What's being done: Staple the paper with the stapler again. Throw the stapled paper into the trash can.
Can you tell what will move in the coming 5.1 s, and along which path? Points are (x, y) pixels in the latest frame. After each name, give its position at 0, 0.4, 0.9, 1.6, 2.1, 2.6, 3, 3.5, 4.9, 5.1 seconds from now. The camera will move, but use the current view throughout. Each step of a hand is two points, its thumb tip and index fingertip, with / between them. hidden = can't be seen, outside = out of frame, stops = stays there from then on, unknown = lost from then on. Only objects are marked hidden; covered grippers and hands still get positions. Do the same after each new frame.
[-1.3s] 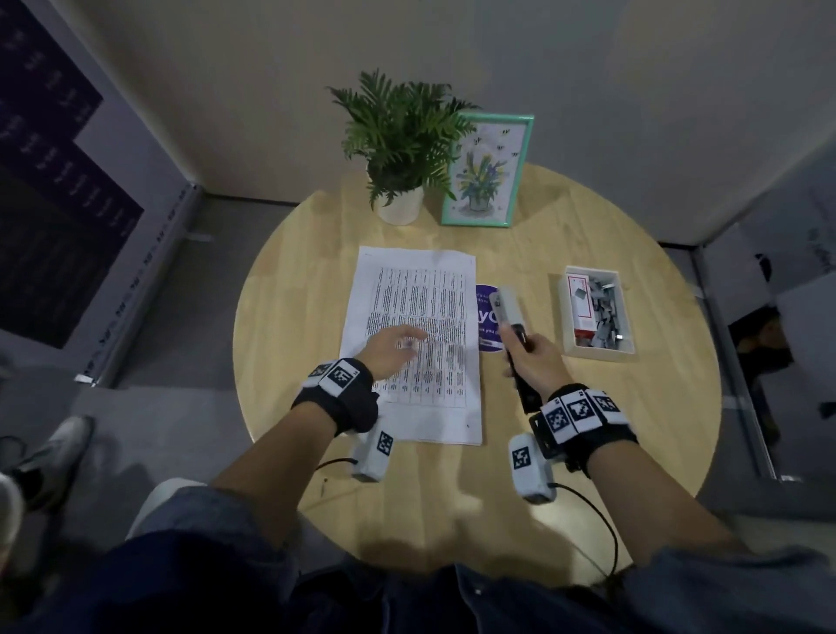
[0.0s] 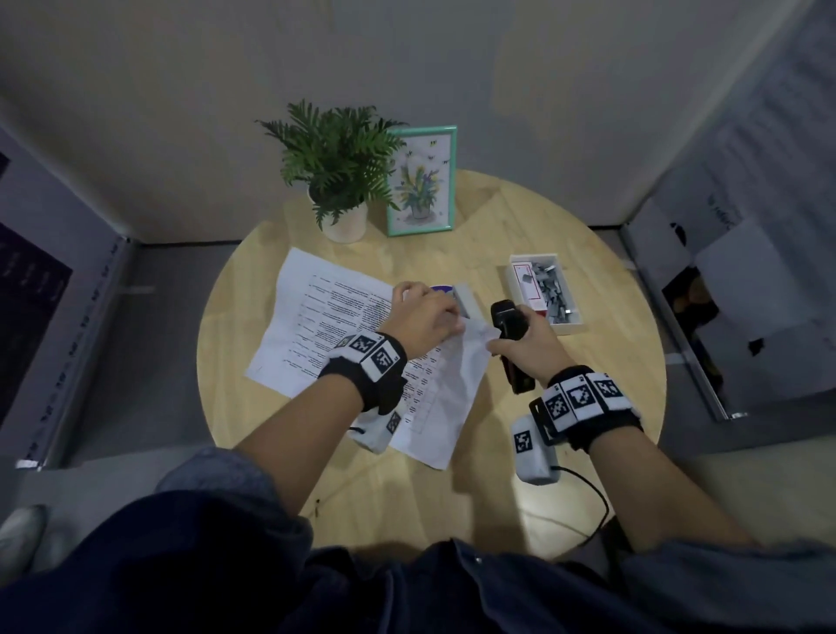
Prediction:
printed white paper: (370, 353) (389, 365) (402, 370) (409, 374) (415, 375) (391, 379) (377, 373) (386, 362) (435, 288) (478, 282)
black stapler: (512, 345) (532, 341) (520, 349) (525, 345) (519, 340) (547, 349) (494, 306) (492, 318) stops
left hand: (465, 320)/(457, 319) (480, 303)/(472, 318) (495, 307)/(486, 315) (500, 311)/(490, 323) (499, 311)/(495, 320) (468, 299)/(461, 311) (442, 290)/(438, 302) (448, 285)/(446, 295) (451, 237)/(448, 244) (473, 186)/(475, 201)
right hand: (488, 344)/(496, 320) (491, 336)/(509, 320) (487, 365)/(522, 344) (491, 358)/(518, 341) (494, 335)/(515, 323) (520, 347)/(539, 322) (485, 298)/(496, 296) (492, 280)/(501, 282) (495, 240)/(481, 248) (525, 196)/(520, 207)

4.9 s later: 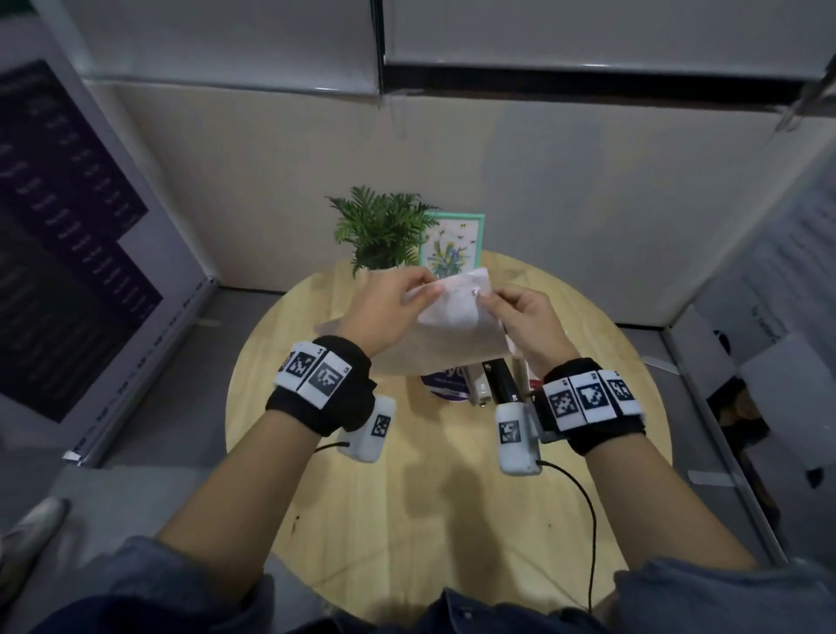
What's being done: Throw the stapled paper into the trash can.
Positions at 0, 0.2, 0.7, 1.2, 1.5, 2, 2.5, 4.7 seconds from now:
printed white paper: (425, 327) (454, 321) (472, 329) (473, 317) (421, 308) (180, 295) (147, 369) (266, 443)
left hand: (440, 286)/(440, 293) (456, 247)/(459, 259) (493, 187)/(503, 198) (499, 181)/(507, 191) (433, 212)/(436, 201) (122, 261)/(164, 255) (126, 404)/(122, 354) (249, 491)/(254, 460)
right hand: (479, 295)/(468, 300) (497, 259)/(489, 265) (547, 206)/(544, 215) (555, 201)/(548, 206) (468, 277)/(462, 275) (186, 319)/(185, 308) (108, 420)/(115, 399) (280, 440)/(268, 446)

